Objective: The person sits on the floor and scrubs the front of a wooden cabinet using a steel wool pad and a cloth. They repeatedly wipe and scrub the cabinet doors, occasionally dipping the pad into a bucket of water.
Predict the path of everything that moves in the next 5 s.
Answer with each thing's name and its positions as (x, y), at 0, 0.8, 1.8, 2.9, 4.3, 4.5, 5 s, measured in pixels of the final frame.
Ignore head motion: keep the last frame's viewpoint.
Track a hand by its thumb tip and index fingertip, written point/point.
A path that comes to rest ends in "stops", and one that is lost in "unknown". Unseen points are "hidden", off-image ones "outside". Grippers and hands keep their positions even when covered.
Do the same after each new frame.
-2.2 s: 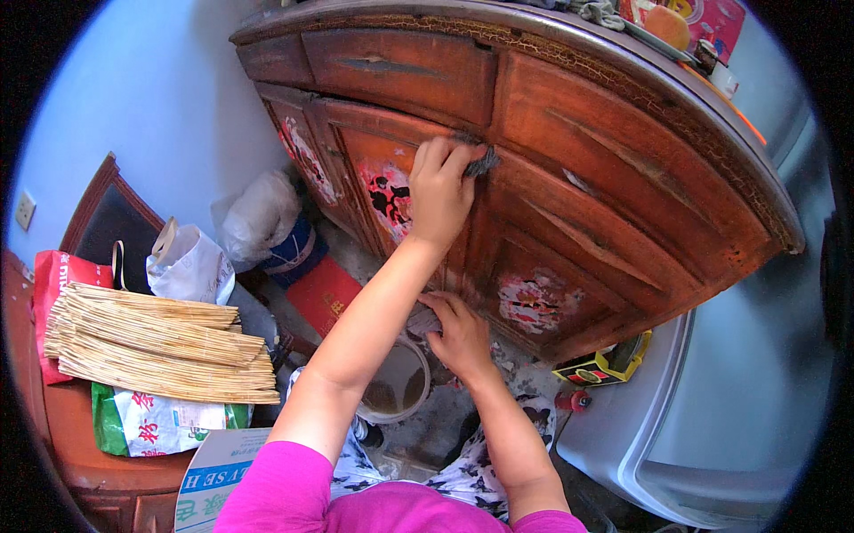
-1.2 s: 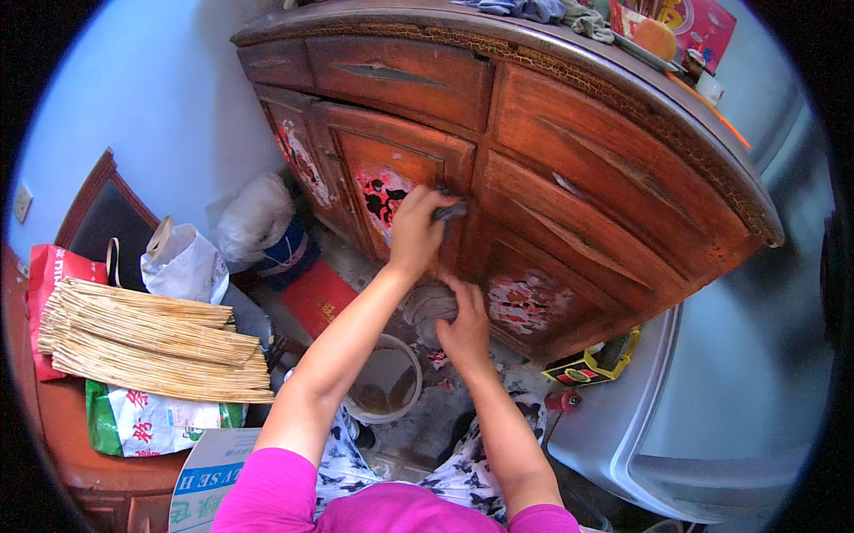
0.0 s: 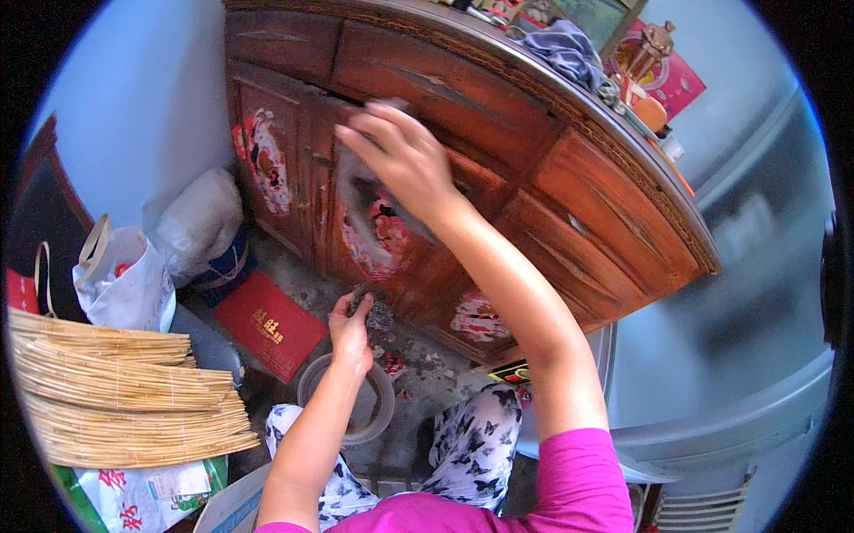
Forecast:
steel wool pad: (372, 310) (372, 316) (385, 318) (378, 315) (461, 228) (475, 194) (451, 223)
gray-brown cleaning cloth: (363, 173) (467, 233) (433, 208) (329, 154) (440, 338) stops
left hand: (367, 295)/(363, 290) (367, 297)/(361, 293) (374, 297)/(368, 293) (368, 295)/(362, 293) (451, 230)/(458, 212) (468, 203)/(468, 189) (452, 214)/(441, 212)
right hand: (376, 158)/(349, 133) (507, 227)/(489, 202) (432, 175)/(414, 156) (342, 128)/(336, 120) (449, 330)/(454, 312) (448, 332)/(453, 313) (452, 329)/(457, 307)

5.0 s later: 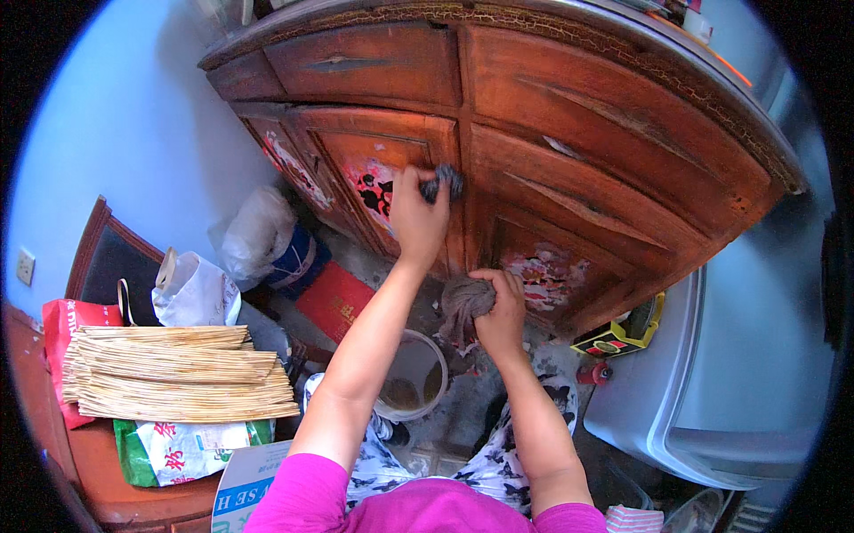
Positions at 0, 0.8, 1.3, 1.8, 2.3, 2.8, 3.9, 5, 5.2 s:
steel wool pad: (444, 184) (439, 173) (442, 187) (459, 160) (447, 144) (428, 256) (398, 278) (399, 283) (401, 288)
gray-brown cleaning cloth: (464, 304) (465, 306) (465, 302) (473, 303) (471, 302) (477, 272) (435, 171) (383, 178) (435, 186)
left hand: (444, 175)/(428, 175) (437, 171)/(427, 165) (439, 183)/(432, 178) (450, 155)/(438, 153) (440, 141)/(428, 139) (429, 250)/(420, 245) (398, 269)/(393, 267) stops
right hand: (479, 300)/(478, 276) (477, 294)/(480, 277) (477, 296)/(480, 276) (482, 296)/(486, 278) (483, 295)/(487, 275) (485, 271)/(498, 239) (473, 160)/(448, 140) (397, 148)/(383, 140) (443, 151)/(425, 141)

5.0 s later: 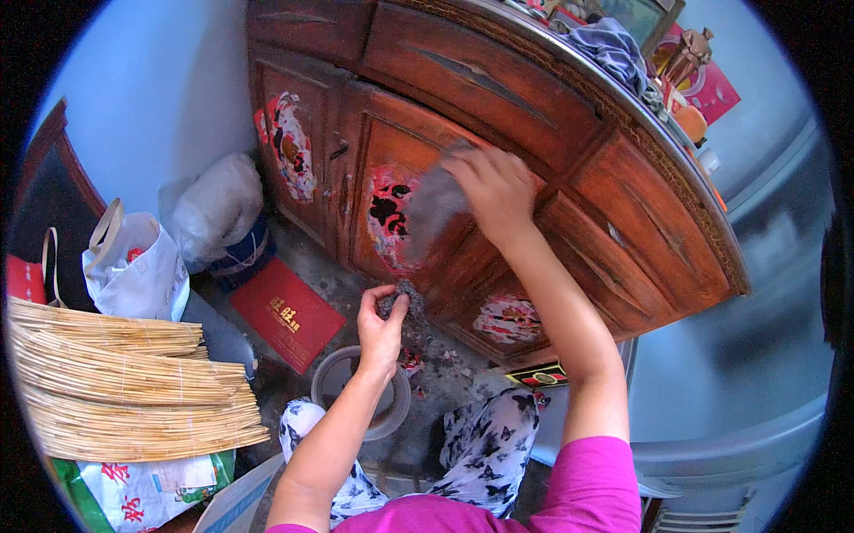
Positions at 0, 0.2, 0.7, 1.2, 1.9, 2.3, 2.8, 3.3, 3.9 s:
gray-brown cleaning cloth: (438, 200) (493, 226) (407, 143) (453, 129) (535, 157) (674, 297) (579, 191) (674, 304) (501, 222)
left hand: (406, 296)/(394, 288) (408, 297)/(397, 287) (404, 299)/(392, 275) (414, 303)/(406, 279) (413, 302)/(406, 281) (416, 302)/(409, 281) (420, 301)/(414, 280) (417, 301)/(410, 280) (409, 296)/(401, 276)
right hand: (463, 177)/(453, 163) (510, 198)/(499, 183) (454, 129)/(439, 113) (461, 61)/(436, 41) (594, 134)/(579, 103) (712, 288)/(716, 265) (624, 166)/(619, 145) (699, 293)/(703, 275) (536, 211)/(529, 196)

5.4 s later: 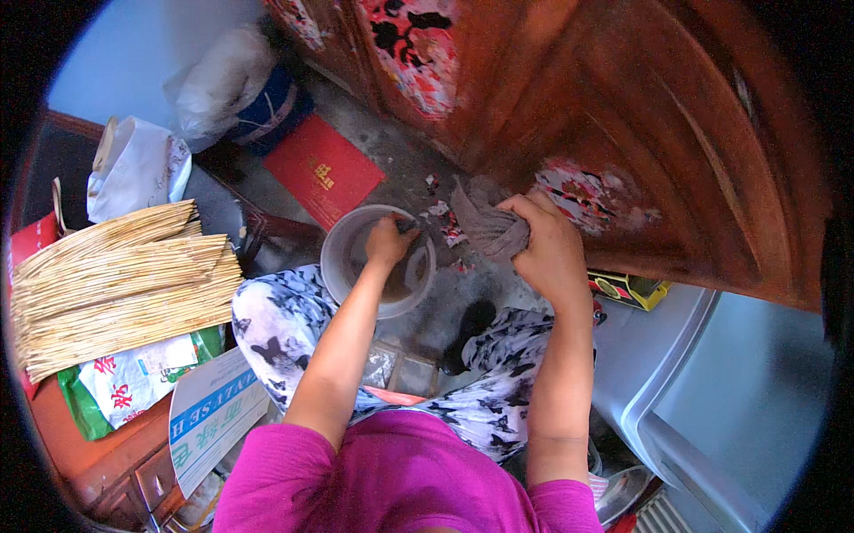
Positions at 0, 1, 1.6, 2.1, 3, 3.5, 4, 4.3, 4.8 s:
steel wool pad: (406, 229) (398, 242) (389, 242) (576, 168) (578, 177) (591, 182) (576, 170) (548, 168) (569, 145)
gray-brown cleaning cloth: (487, 221) (481, 243) (481, 273) (511, 251) (550, 220) (583, 236) (585, 230) (581, 225) (594, 237)
left hand: (415, 227)/(401, 215) (381, 254)/(386, 239) (381, 251)/(376, 239) (569, 175)/(566, 158) (563, 186)/(566, 172) (581, 189)/(585, 172) (566, 174)/(571, 156) (543, 167)/(548, 151) (570, 161)/(565, 143)
right hand: (516, 243)/(503, 213) (512, 247)/(494, 220) (510, 280)/(490, 256) (522, 215)/(523, 206) (564, 207)/(555, 199) (587, 226)/(576, 216) (595, 222)/(587, 216) (594, 224)/(586, 216) (606, 234)/(594, 222)

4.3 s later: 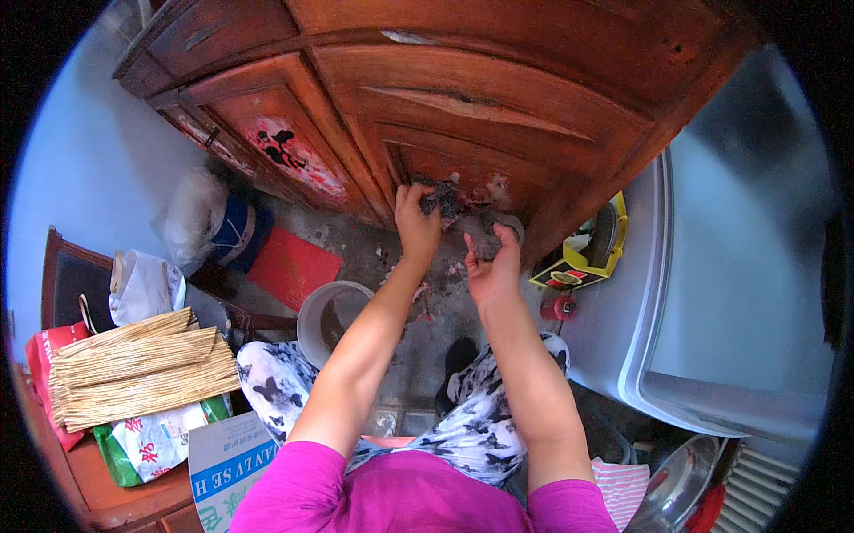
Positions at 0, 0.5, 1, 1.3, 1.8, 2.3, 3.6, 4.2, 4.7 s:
steel wool pad: (439, 199) (441, 172) (473, 186) (471, 194) (491, 191) (477, 193) (496, 218) (449, 228) (408, 237)
gray-brown cleaning cloth: (491, 232) (504, 236) (510, 245) (513, 244) (522, 248) (519, 239) (558, 229) (429, 231) (370, 299)
left hand: (436, 200)/(431, 185) (450, 184)/(436, 172) (474, 199)/(466, 181) (471, 204)/(466, 185) (482, 198)/(473, 182) (462, 196)/(452, 182) (498, 216)/(483, 203) (426, 215)/(445, 212) (386, 256)/(390, 235)
right hand: (498, 224)/(496, 223) (509, 227)/(503, 224) (517, 230)/(508, 224) (522, 233)/(515, 228) (528, 233)/(521, 232) (534, 230)/(526, 230) (589, 217)/(583, 215) (434, 246)/(453, 232) (401, 228)/(414, 221)

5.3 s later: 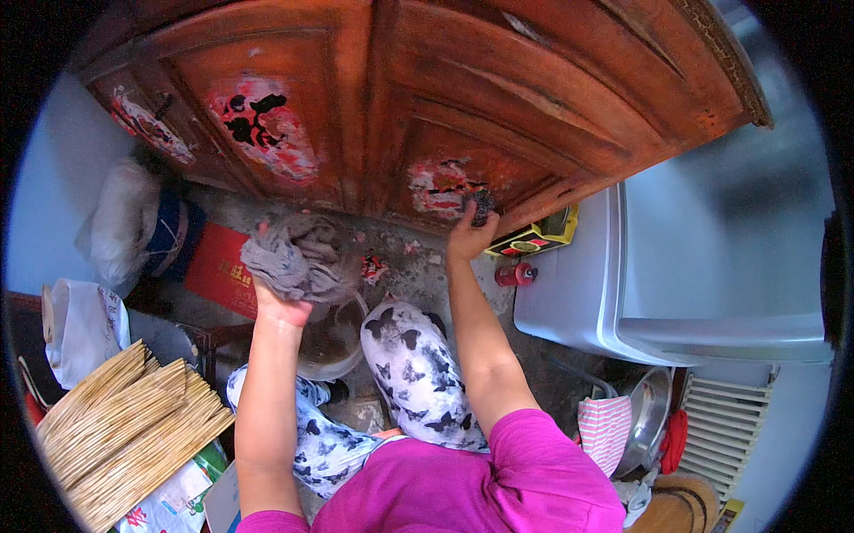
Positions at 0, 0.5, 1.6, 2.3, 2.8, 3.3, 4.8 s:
steel wool pad: (478, 205) (466, 214) (453, 224) (460, 220) (472, 214) (471, 211) (470, 197)
gray-brown cleaning cloth: (299, 259) (287, 267) (300, 269) (294, 278) (292, 272) (295, 274) (301, 271)
left hand: (258, 235)/(293, 216) (241, 244)/(275, 217) (247, 240)/(281, 221) (241, 252)/(274, 232) (241, 253)/(276, 233) (245, 253)/(270, 231) (261, 242)/(284, 227)
right hand: (469, 201)/(480, 207) (480, 204)/(483, 211) (456, 212)/(458, 217) (461, 218)/(471, 219) (477, 208)/(484, 215) (470, 206)/(470, 204) (485, 187)/(482, 186)

